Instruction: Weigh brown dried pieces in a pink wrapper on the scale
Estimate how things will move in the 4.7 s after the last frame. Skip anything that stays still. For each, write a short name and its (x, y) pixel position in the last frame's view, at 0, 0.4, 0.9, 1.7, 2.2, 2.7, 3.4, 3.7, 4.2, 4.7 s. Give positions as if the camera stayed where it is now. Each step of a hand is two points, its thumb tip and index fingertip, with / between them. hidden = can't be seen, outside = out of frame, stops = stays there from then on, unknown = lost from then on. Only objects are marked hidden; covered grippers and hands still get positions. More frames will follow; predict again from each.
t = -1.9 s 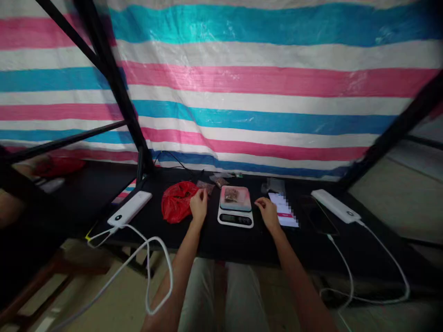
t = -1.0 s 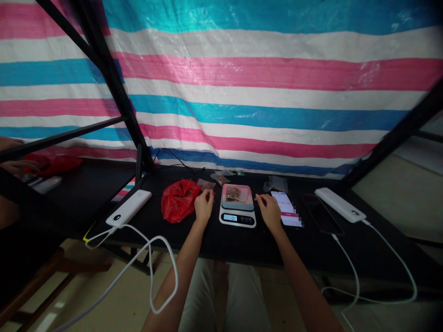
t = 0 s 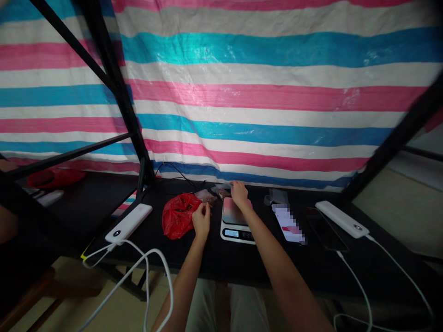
empty clear plastic bag: hidden hidden (226, 188) (217, 196) (232, 217) (236, 215) (235, 212) (228, 201) (234, 211) (233, 208)
left hand: (208, 205)/(211, 209) (210, 205)/(213, 210) (212, 204)/(215, 209) (222, 209)/(216, 194) (233, 224)/(228, 205) (242, 226)/(236, 205) (236, 220)/(231, 211) (231, 211)/(232, 214) (234, 214)/(235, 219) (234, 216)/(235, 222)
right hand: (231, 188)/(228, 184) (233, 190)/(228, 183) (229, 190)/(229, 184) (218, 196)/(222, 195) (233, 212)/(232, 210) (240, 211)/(238, 209) (245, 212)/(244, 211) (238, 217)/(230, 209) (236, 216)/(231, 213) (238, 215)/(233, 213)

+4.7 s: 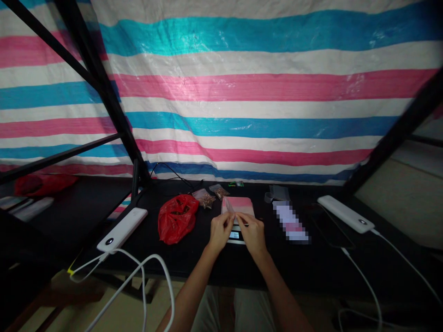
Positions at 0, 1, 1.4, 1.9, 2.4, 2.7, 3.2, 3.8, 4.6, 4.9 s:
empty clear plastic bag: (232, 209) (238, 213) (231, 209) (241, 213) (244, 211) (241, 209) (242, 209) (241, 208) (238, 211) (238, 211)
left hand: (234, 217)/(235, 224) (235, 223)/(236, 228) (227, 217)/(226, 223) (244, 223)/(246, 204) (252, 221)/(249, 202) (249, 218)/(245, 199) (251, 220)/(247, 200) (248, 219)/(244, 199) (174, 231)/(179, 227) (168, 227)/(173, 224)
right hand: (238, 217)/(232, 215) (246, 211)/(243, 209) (235, 219)/(233, 219) (244, 212)/(244, 211) (253, 208)/(251, 208) (266, 218)/(263, 215) (252, 209)/(250, 209) (246, 208)/(246, 208) (178, 219)/(173, 210) (177, 220)/(179, 209)

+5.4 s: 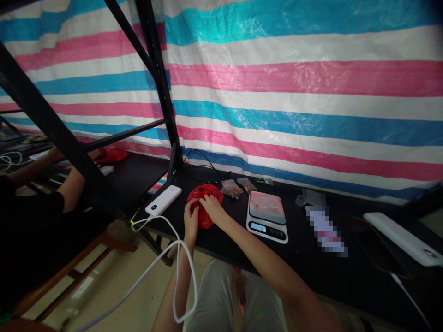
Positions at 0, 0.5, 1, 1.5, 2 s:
small clear plastic scoop: (300, 200) (300, 200) (300, 200) (299, 197) (244, 192)
left hand: (197, 206)/(198, 199) (198, 207)/(200, 201) (198, 200)/(199, 188) (197, 193)/(199, 186) (199, 193)/(199, 188)
right hand: (204, 203)/(200, 202) (208, 205)/(206, 203) (255, 189)/(247, 182) (297, 200)/(303, 196) (246, 199)/(243, 189)

